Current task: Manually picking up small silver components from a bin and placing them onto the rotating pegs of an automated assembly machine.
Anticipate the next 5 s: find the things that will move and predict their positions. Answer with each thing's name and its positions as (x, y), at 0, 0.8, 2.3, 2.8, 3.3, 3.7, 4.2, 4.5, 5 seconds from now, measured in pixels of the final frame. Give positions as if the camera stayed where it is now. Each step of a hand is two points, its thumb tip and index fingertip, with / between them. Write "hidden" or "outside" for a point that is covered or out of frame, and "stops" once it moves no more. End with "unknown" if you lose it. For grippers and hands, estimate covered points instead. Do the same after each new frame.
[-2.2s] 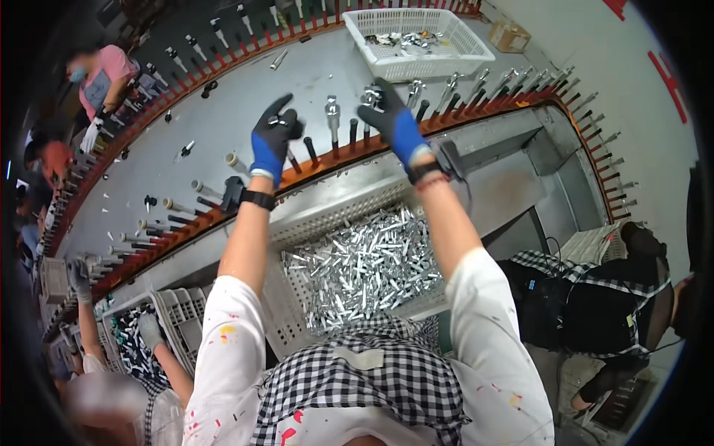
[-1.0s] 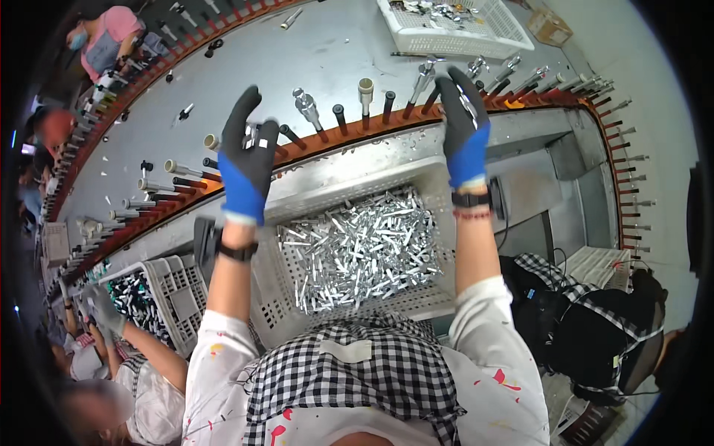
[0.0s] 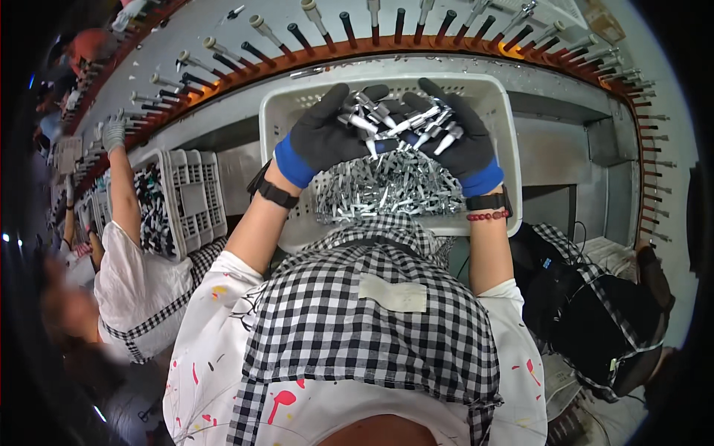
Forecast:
bunch of silver pump heads: (367, 117) (353, 137) hidden hidden hidden hidden hidden hidden hidden
bunch of silver pump heads: (431, 124) (441, 136) hidden hidden hidden hidden hidden hidden hidden
bunch of silver pump heads: hidden hidden (277, 7) (365, 126) (372, 130) (368, 157) (362, 162) (353, 164) (347, 164)
bunch of silver pump heads: hidden hidden outside (523, 16) (491, 23) (436, 140) (442, 167) (437, 172) (449, 156)
left hand: (338, 86)/(385, 93) (344, 164)/(362, 147) (291, 8)/(297, 6) (347, 93)/(377, 96) (358, 109)/(386, 98) (362, 138)/(389, 128) (349, 135)/(389, 138) (337, 134)/(381, 136) (345, 160)/(373, 134)
right hand: (441, 116)/(423, 85) (478, 107)/(433, 91) outside (506, 16)/(510, 3) (480, 49)/(455, 22) (460, 124)/(426, 109) (470, 148)/(434, 127) (461, 161)/(435, 134) (441, 169)/(446, 151)

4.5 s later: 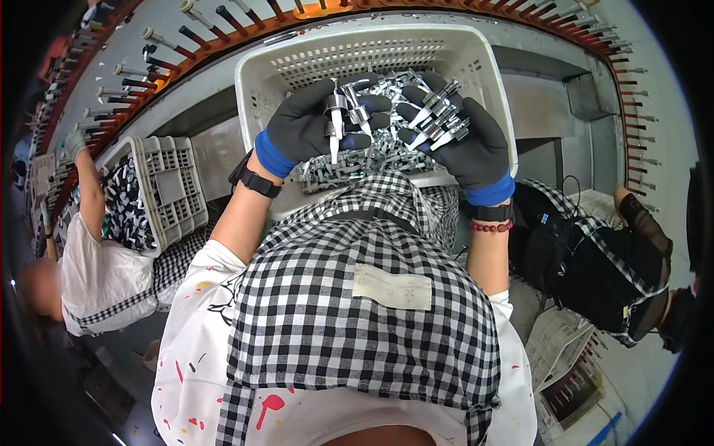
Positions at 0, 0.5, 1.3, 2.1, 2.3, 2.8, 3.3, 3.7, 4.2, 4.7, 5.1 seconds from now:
bunch of silver pump heads: (437, 117) (441, 107) (482, 149) hidden hidden hidden hidden hidden hidden hidden hidden
bunch of silver pump heads: hidden hidden outside outside (349, 32) (338, 129) (342, 77) (330, 88) (344, 94) hidden hidden
bunch of silver pump heads: hidden hidden hidden hidden hidden outside (371, 7) (412, 40) (442, 96) (450, 116) (423, 105)
left hand: (328, 80)/(374, 82) (336, 110)/(364, 83) outside outside (368, 24)/(371, 10) (330, 99)/(352, 92) (321, 45)/(369, 42) (317, 57)/(363, 47) (332, 60)/(383, 56) (352, 104)/(364, 69) (418, 115)/(416, 83)
right hand: (464, 103)/(431, 80) (434, 120)/(437, 103) (484, 162)/(481, 133) (514, 279)/(516, 266) (508, 108)/(510, 84) outside outside (415, 33)/(401, 6) (459, 71)/(420, 55) (470, 98)/(438, 71) (424, 120)/(419, 80)

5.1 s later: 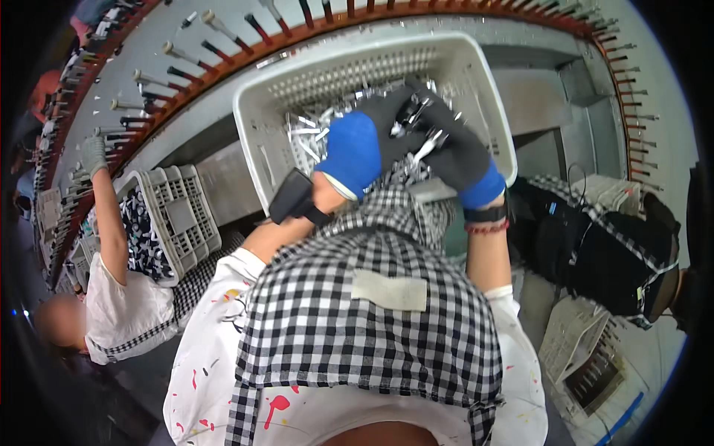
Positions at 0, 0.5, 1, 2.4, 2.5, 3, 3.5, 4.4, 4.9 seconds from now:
bunch of silver pump heads: hidden (225, 42) (196, 27) (352, 109) (352, 113) (278, 55) (238, 17) (308, 35) (360, 55)
bunch of silver pump heads: hidden hidden outside (440, 115) (438, 120) (485, 96) outside (422, 12) (453, 36)
left hand: (416, 135)/(411, 102) (238, 29)/(237, 24) (214, 22)/(215, 17) (335, 84)/(367, 81) (336, 82)/(367, 85) (298, 51)/(293, 41) (250, 15)/(249, 6) outside (361, 35)/(378, 45)
right hand: (422, 139)/(413, 100) (429, 74)/(433, 65) outside (460, 91)/(414, 78) (459, 98)/(416, 82) (468, 90)/(468, 80) outside outside (444, 26)/(433, 10)

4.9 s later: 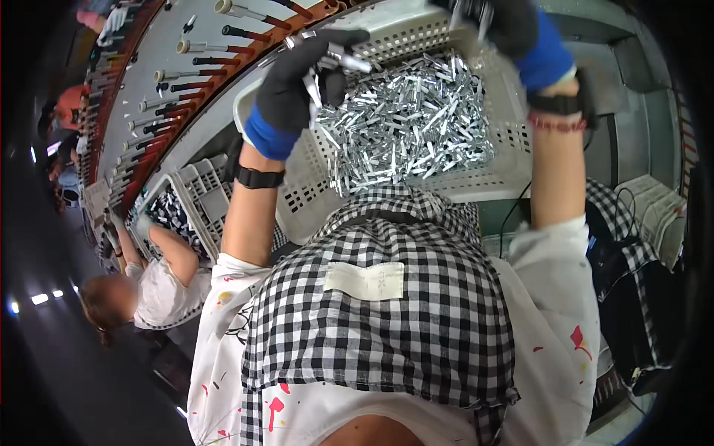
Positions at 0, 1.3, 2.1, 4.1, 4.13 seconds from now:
bunch of silver pump heads: (331, 67) (319, 123) hidden hidden hidden
bunch of silver pump heads: (472, 13) (475, 131) hidden hidden hidden
bunch of silver pump heads: hidden hidden outside (351, 203) (349, 202)
bunch of silver pump heads: hidden hidden (435, 81) (398, 204) (397, 204)
left hand: (325, 41)/(359, 40) (335, 135)/(331, 121) outside (373, 216)/(373, 218) (369, 218)/(372, 219)
right hand: outside (464, 135)/(457, 113) (422, 89)/(417, 83) (390, 220)/(401, 212) (389, 220)/(400, 212)

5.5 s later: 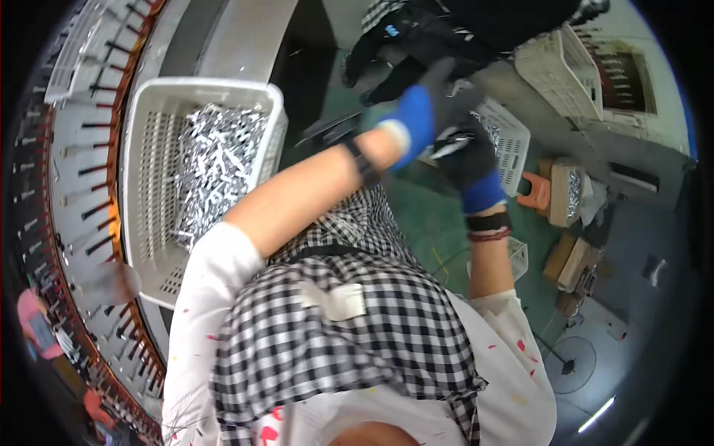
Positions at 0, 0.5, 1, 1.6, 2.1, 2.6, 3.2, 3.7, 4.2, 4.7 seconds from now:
bunch of silver pump heads: hidden hidden (130, 333) (155, 380) (137, 360) (97, 55) (133, 172) (210, 148) (236, 145) (223, 143)
bunch of silver pump heads: hidden hidden (95, 137) (112, 89) (107, 147) outside (170, 33) (236, 74) (246, 77) (255, 73)
left hand: (465, 92)/(445, 64) (208, 222)/(214, 204) (128, 328)/(126, 342) (146, 377)/(140, 383) (125, 348)/(116, 347) (103, 39)/(88, 47) (116, 142)/(113, 125) (171, 149)/(201, 111) (240, 145)/(215, 121) (184, 146)/(211, 110)
right hand: (467, 122)/(457, 121) (410, 122)/(392, 115) (98, 148)/(90, 126) (90, 113)/(81, 82) (93, 166)/(78, 173) outside (165, 39)/(141, 47) (234, 61)/(209, 77) (251, 67)/(223, 77) (243, 53)/(224, 82)

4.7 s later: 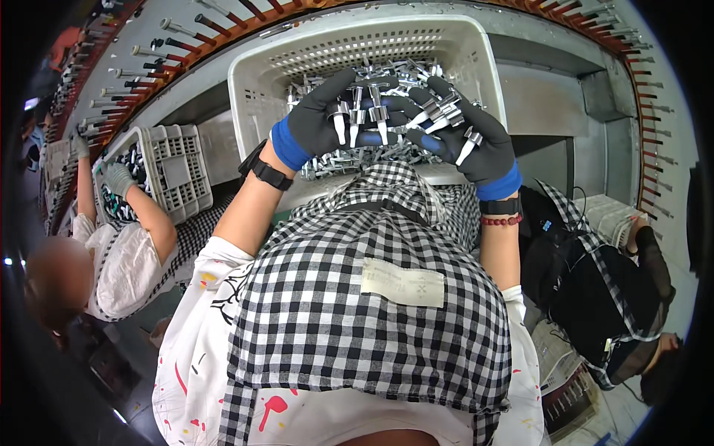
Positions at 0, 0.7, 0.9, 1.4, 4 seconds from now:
bunch of silver pump heads: (359, 114) (355, 113) (369, 110) (384, 98) (300, 94)
bunch of silver pump heads: (448, 120) (476, 153) (514, 264) (512, 267) hidden
left hand: (340, 68)/(394, 81) (346, 50)/(415, 84) (373, 47)/(436, 93) (394, 60)/(426, 86) (295, 98)/(300, 56)
right hand: (470, 103)/(431, 80) (485, 151)/(482, 119) (532, 261)/(530, 250) (529, 262)/(530, 248) outside

